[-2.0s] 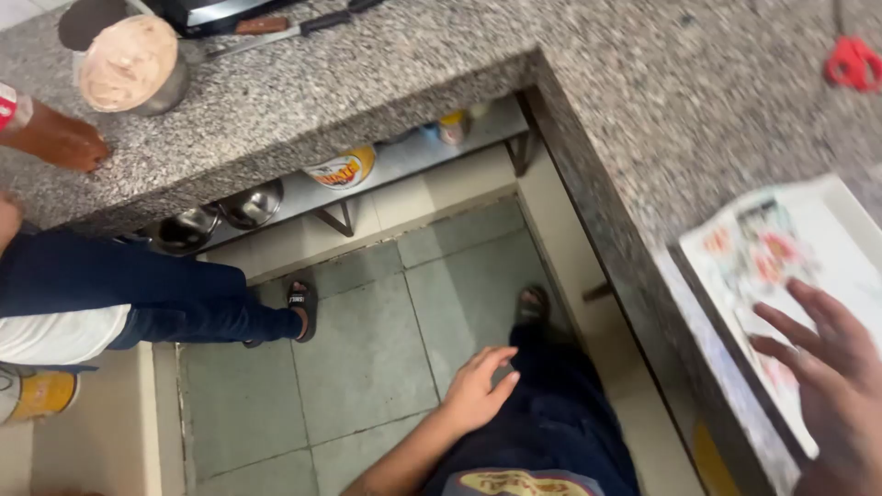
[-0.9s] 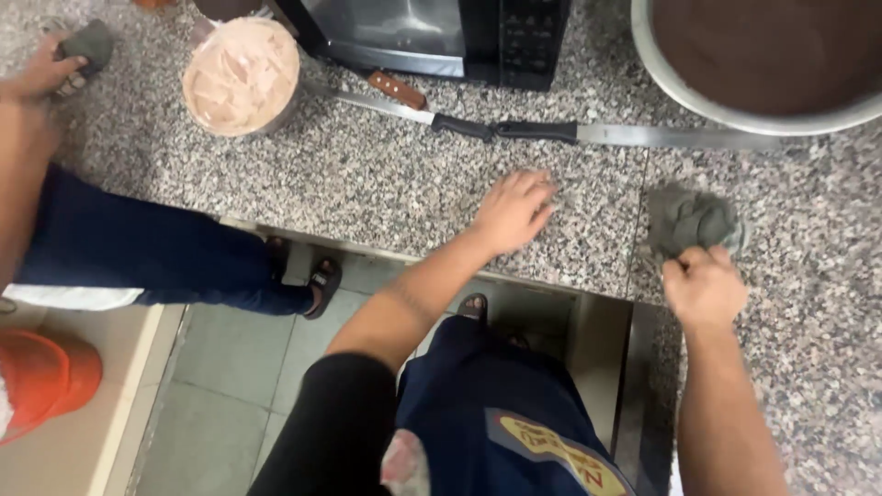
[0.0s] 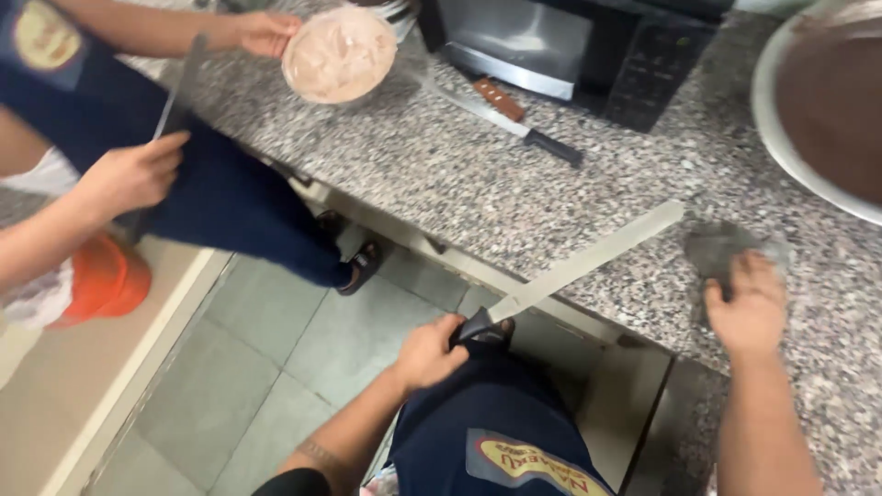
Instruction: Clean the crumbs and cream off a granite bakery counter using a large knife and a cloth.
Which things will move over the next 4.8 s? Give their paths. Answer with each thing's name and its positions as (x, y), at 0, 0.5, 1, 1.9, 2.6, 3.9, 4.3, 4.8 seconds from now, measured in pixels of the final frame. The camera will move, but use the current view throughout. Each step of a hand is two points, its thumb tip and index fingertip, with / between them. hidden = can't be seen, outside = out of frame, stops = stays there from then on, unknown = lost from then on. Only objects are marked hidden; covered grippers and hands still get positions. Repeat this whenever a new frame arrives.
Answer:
long black-handled palette knife: (565, 273) (611, 436) outside outside hidden outside outside outside
small crumpled dark green cloth: (728, 256) (592, 479) outside outside hidden hidden hidden hidden
left hand: (464, 350)/(464, 322) (484, 459)/(493, 431) (408, 495)/(427, 484) outside outside outside outside outside
right hand: (713, 283)/(747, 264) (590, 469)/(605, 465) outside outside unknown

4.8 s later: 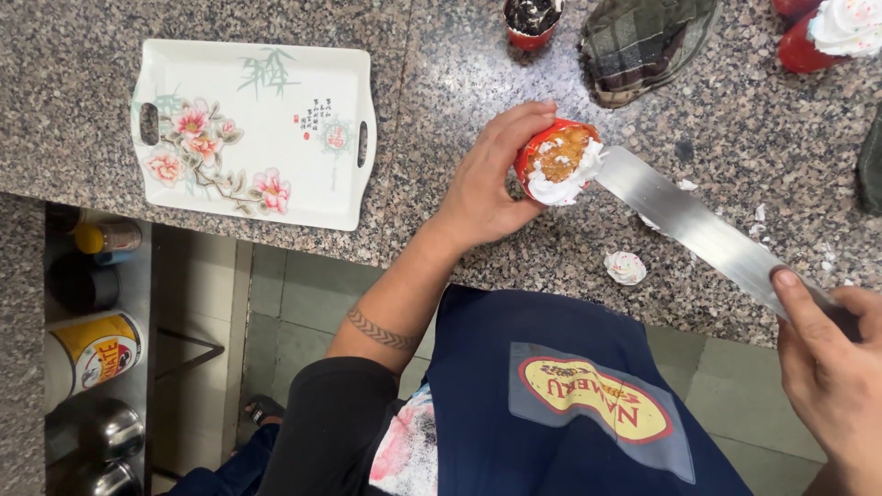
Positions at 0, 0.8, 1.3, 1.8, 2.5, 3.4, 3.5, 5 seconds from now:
long black-handled palette knife: (730, 252) (717, 259) (775, 241) (811, 268) (871, 283) (778, 330) (776, 342) (753, 299)
golden cupcake in red cup: (558, 163) (558, 168) (550, 157) (530, 137) (533, 147) (580, 181) (583, 182) (592, 195)
left hand: (553, 192)/(547, 120) (549, 215)/(560, 124) (549, 208)/(547, 121) (514, 170)/(523, 106) (497, 154)/(532, 110) (575, 222)/(566, 139) (578, 224)/(574, 139) (561, 220)/(607, 151)
right hand: (788, 321)/(785, 284) (754, 312)/(752, 274) (788, 322)/(801, 286) (842, 329)/(842, 303) (853, 342)/(835, 328) (775, 384)/(817, 326) (785, 389)/(834, 334) (828, 375)/(806, 318)

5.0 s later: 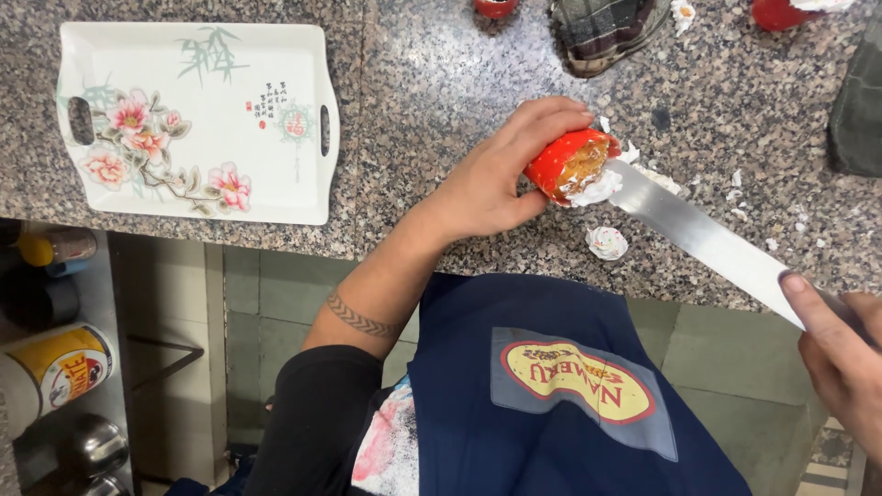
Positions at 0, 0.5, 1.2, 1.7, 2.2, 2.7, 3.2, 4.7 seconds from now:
long black-handled palette knife: (737, 262) (726, 275) (782, 269) (829, 254) (793, 242) (800, 246) (820, 267) (800, 151)
small crumpled dark green cloth: (609, 28) (609, 28) (609, 28) (609, 28) (609, 28) (609, 28) outside outside
golden cupcake in red cup: (573, 167) (576, 154) (550, 110) (511, 97) (488, 94) (486, 18) (517, 17) (517, 17)
left hand: (543, 195)/(587, 118) (543, 182)/(577, 109) (533, 152)/(526, 75) (519, 127)/(491, 74) (500, 127)/(458, 64) (478, 70)/(442, 35) (641, 39)/outside (530, 154)/(521, 119)
right hand: (812, 332)/(790, 278) (784, 340)/(769, 290) (832, 343)/(821, 320) (826, 323)/(832, 281) (794, 312)/(800, 276) (796, 314)/(809, 277) (801, 333)/(824, 297) (808, 199)/(834, 146)

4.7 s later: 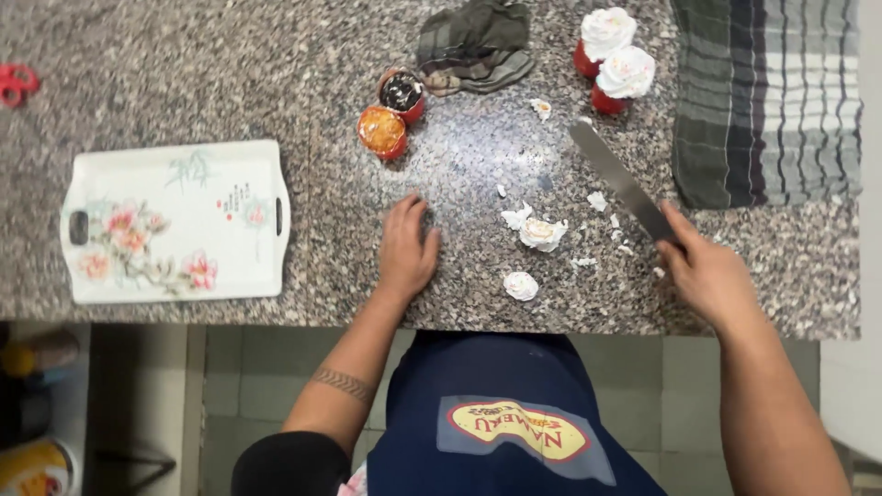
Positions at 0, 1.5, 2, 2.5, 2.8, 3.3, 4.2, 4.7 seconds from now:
long black-handled palette knife: (644, 209) (798, 269) (678, 317) (773, 361) (635, 285) (663, 258) (652, 287) (524, 321)
left hand: (434, 230)/(422, 203) (409, 276)/(390, 250) (404, 285)/(391, 253) (399, 275)/(385, 262) stops
right hand: (661, 247)/(666, 204) (780, 340)/(805, 293) (675, 365)/(691, 327) (760, 384)/(804, 355) (637, 328)/(661, 288) (667, 296)/(687, 254) (639, 354)/(675, 309) (538, 378)/(538, 331)

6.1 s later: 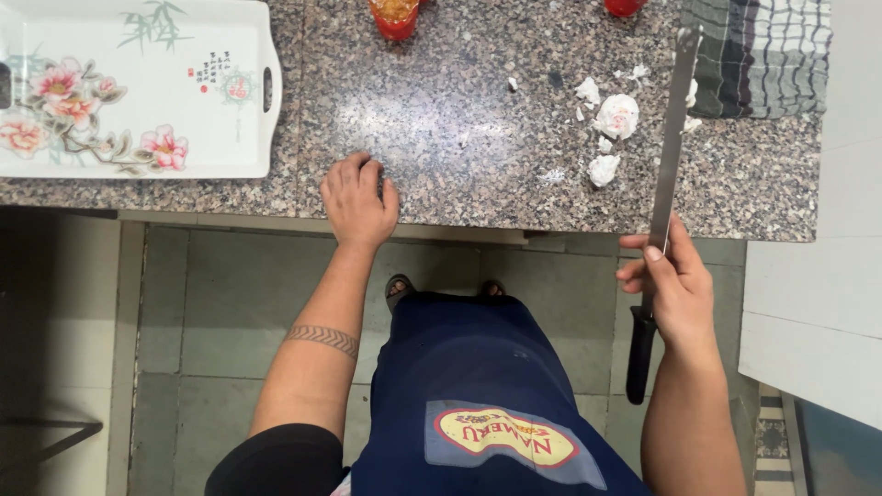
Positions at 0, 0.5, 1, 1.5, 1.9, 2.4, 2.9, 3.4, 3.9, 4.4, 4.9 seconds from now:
long black-handled palette knife: (663, 207) (535, 220) (562, 198) (524, 208) (503, 201) (524, 216) (634, 239) (633, 309) (656, 250) (622, 289) (675, 334)
right hand: (651, 251)/(662, 210) (533, 254)/(540, 215) (545, 216)/(559, 180) (527, 252)/(532, 214) (513, 231)/(519, 194) (533, 256)/(539, 216) (610, 264)/(638, 233) (619, 349)/(641, 318) (652, 280)/(648, 267) (617, 297)/(608, 311) (666, 346)/(666, 342)

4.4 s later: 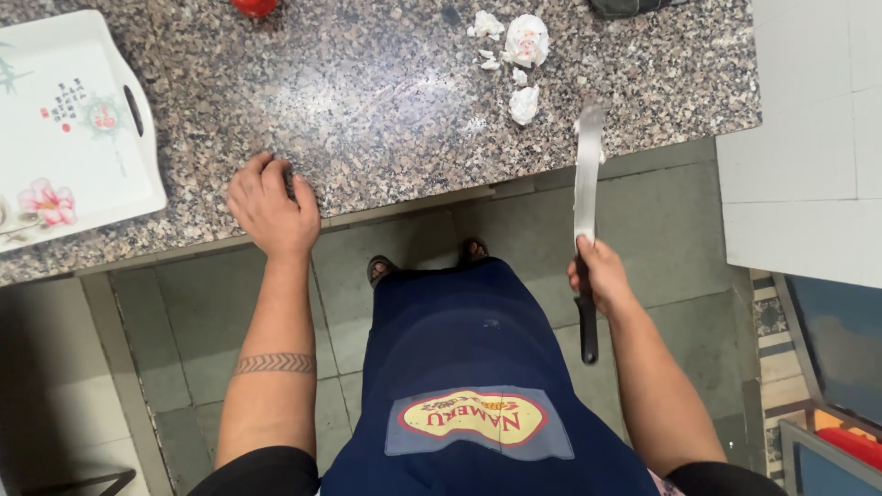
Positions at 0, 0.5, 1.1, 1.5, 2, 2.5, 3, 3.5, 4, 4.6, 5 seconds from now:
long black-handled palette knife: (586, 227) (647, 261) (610, 236) (590, 184) (598, 266) (573, 187) (624, 284) (609, 251) (611, 185) (590, 176) (608, 180)
right hand: (582, 237)/(577, 253) (639, 275)/(640, 271) (604, 253)/(603, 230) (576, 223)/(597, 185) (604, 308)/(613, 273) (566, 207)/(563, 220) (620, 296)/(620, 290) (612, 279)/(626, 242) (605, 214)/(607, 184) (588, 232)/(599, 191) (608, 269)/(619, 216)

